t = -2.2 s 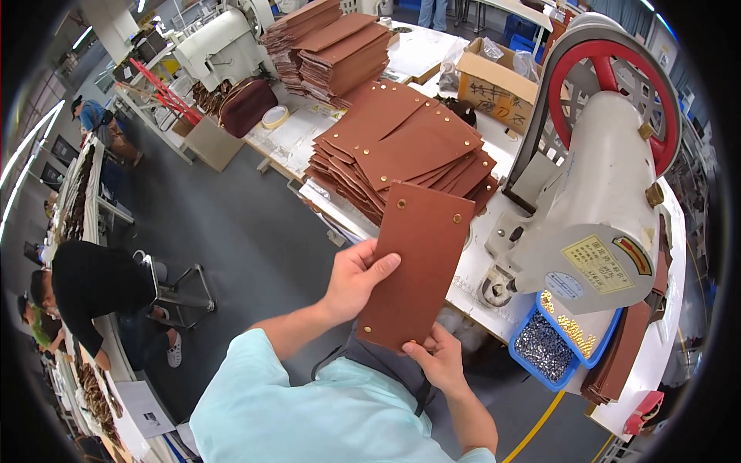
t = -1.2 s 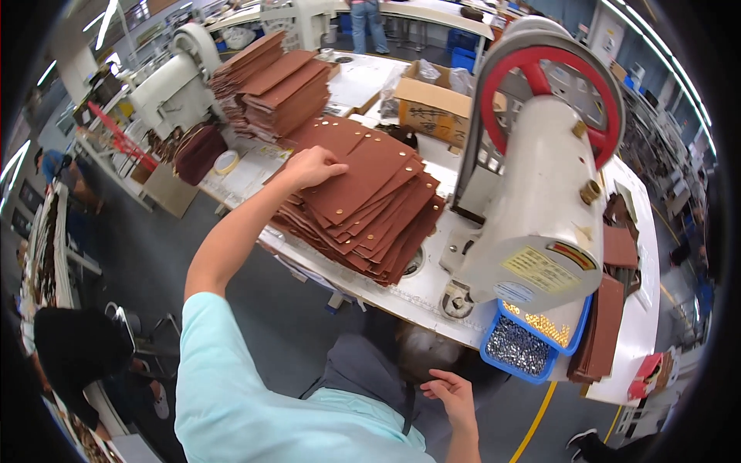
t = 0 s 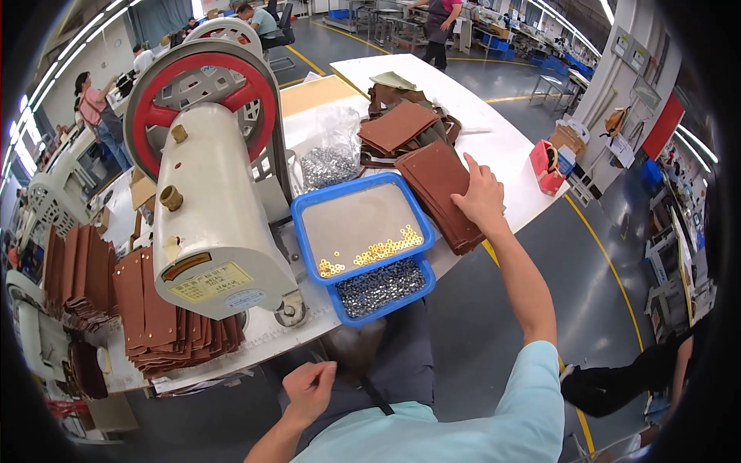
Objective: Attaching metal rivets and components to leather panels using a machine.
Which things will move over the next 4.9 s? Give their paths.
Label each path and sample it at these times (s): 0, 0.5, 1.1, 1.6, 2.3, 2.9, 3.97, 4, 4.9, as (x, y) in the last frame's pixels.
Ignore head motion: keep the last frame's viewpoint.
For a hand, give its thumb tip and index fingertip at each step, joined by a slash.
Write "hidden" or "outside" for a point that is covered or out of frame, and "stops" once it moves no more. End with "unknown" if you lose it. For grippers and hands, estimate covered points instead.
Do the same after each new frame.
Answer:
brown leather panel: (441, 191) (443, 189) (371, 350) (342, 361) (318, 360) (336, 362) (346, 360) (346, 359) (327, 370)
small gold rivet: hidden hidden hidden hidden (363, 301) (340, 344) hidden hidden hidden
left hand: (327, 363)/(327, 362) (360, 367)/(357, 366) (349, 356)/(341, 331) (319, 355)/(329, 351) (323, 341)/(328, 328) (342, 351)/(342, 338) (352, 355)/(338, 345) (353, 356)/(340, 347) (364, 381)/(356, 377)
right hand: (447, 201)/(469, 156) (448, 210)/(466, 169) (398, 367)/(393, 362) (385, 247)/(382, 231) (365, 295)/(367, 290) (347, 344)/(345, 336) (382, 290)/(382, 286) (381, 297)/(381, 294) (370, 370)/(365, 367)

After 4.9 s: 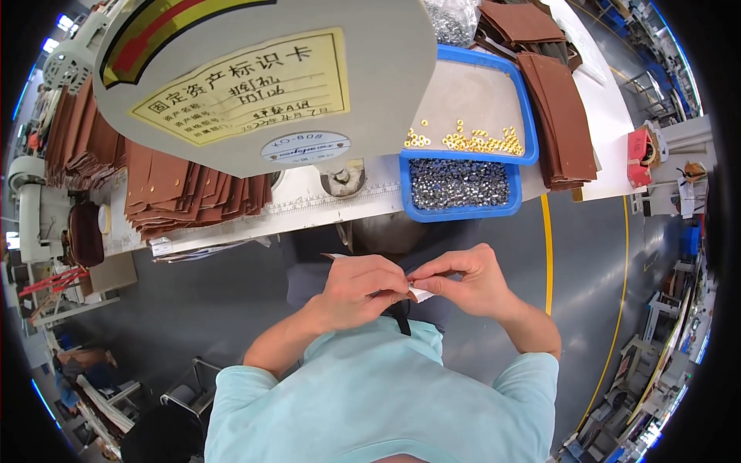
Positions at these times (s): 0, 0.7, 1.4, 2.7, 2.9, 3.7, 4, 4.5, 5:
brown leather panel: (399, 292) (404, 289) (392, 280) (373, 261) (379, 269) (403, 257) (402, 251) (398, 256) (391, 275)
small gold rivet: hidden hidden hidden (429, 125) (403, 216) hidden hidden hidden hidden
left hand: (408, 293)/(404, 288) (409, 291)/(406, 284) (411, 283)/(409, 266) (365, 251)/(364, 242) (365, 246)/(372, 230) (388, 271)/(395, 260) (386, 269)/(390, 269) (391, 285)/(388, 285) (396, 309)/(395, 309)
right hand: (421, 284)/(416, 277) (419, 280)/(415, 272) (413, 280)/(416, 267) (436, 125)/(437, 125) (412, 218)/(408, 209) (430, 213)/(426, 199) (426, 194)/(427, 188) (429, 198)/(429, 193) (416, 297)/(407, 291)

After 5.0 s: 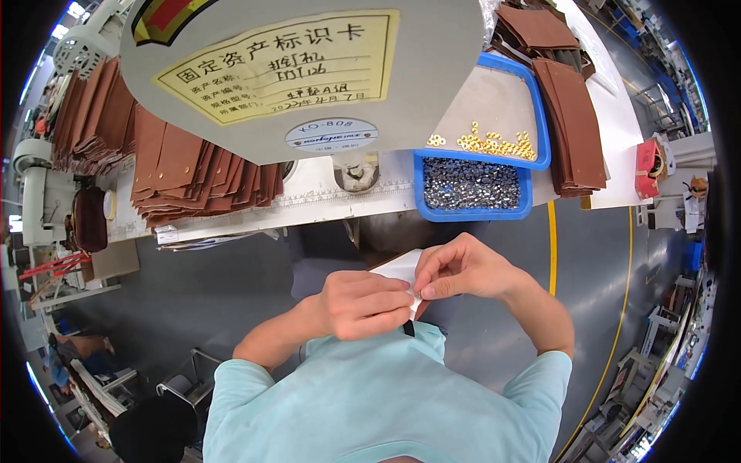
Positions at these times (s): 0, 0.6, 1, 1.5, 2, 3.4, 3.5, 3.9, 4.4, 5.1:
brown leather panel: (401, 272) (399, 277) (404, 278) (409, 294) (404, 281) (458, 224) (461, 234) (414, 242) (403, 240) (414, 237)
small gold rivet: hidden hidden hidden hidden hidden (419, 283) (437, 288) (416, 281) (407, 287) hidden
small gold rivet: hidden hidden hidden hidden hidden hidden (395, 284) (383, 290) (369, 296) hidden
left hand: (404, 307)/(403, 307) (402, 308)/(403, 305) (398, 304)/(403, 297) (398, 298)/(402, 288) (400, 294)/(411, 254) (383, 286)/(380, 276) (391, 288)/(386, 261) (389, 232)/(395, 221) (377, 216)/(387, 208) (403, 247)/(409, 225)
right hand: (425, 295)/(417, 290) (418, 298)/(410, 292) (420, 301)/(413, 291) (412, 309)/(417, 287) (412, 282)/(419, 275) (502, 196)/(499, 186) (492, 206)/(488, 194) (437, 144)/(437, 134) (433, 149)/(432, 143) (412, 237)/(416, 230)

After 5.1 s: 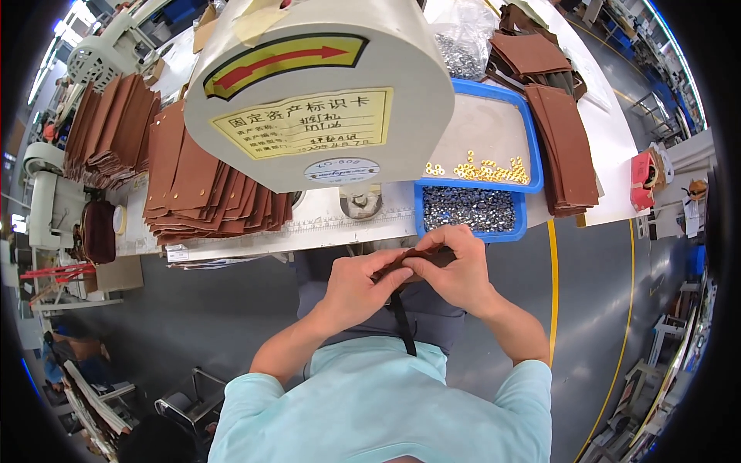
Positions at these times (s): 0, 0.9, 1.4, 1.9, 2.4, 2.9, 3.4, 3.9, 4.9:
brown leather panel: (415, 260) (407, 286) (401, 292) (410, 301) (415, 296) (414, 289) (406, 291) (404, 284) (390, 261)
left hand: (404, 270)/(409, 249) (396, 296)/(399, 295) (402, 302)/(401, 295) (405, 304)/(402, 296) (408, 299)/(405, 291) (396, 300)/(399, 284) (413, 306)/(411, 274) (413, 305)/(410, 280) (382, 271)/(381, 239)
right hand: (413, 260)/(416, 253) (438, 243)/(436, 238) (419, 294)/(409, 287) (421, 296)/(412, 284) (422, 300)/(417, 281) (411, 299)/(406, 277) (411, 294)/(417, 290) (406, 293)/(404, 273) (474, 145)/(476, 143)

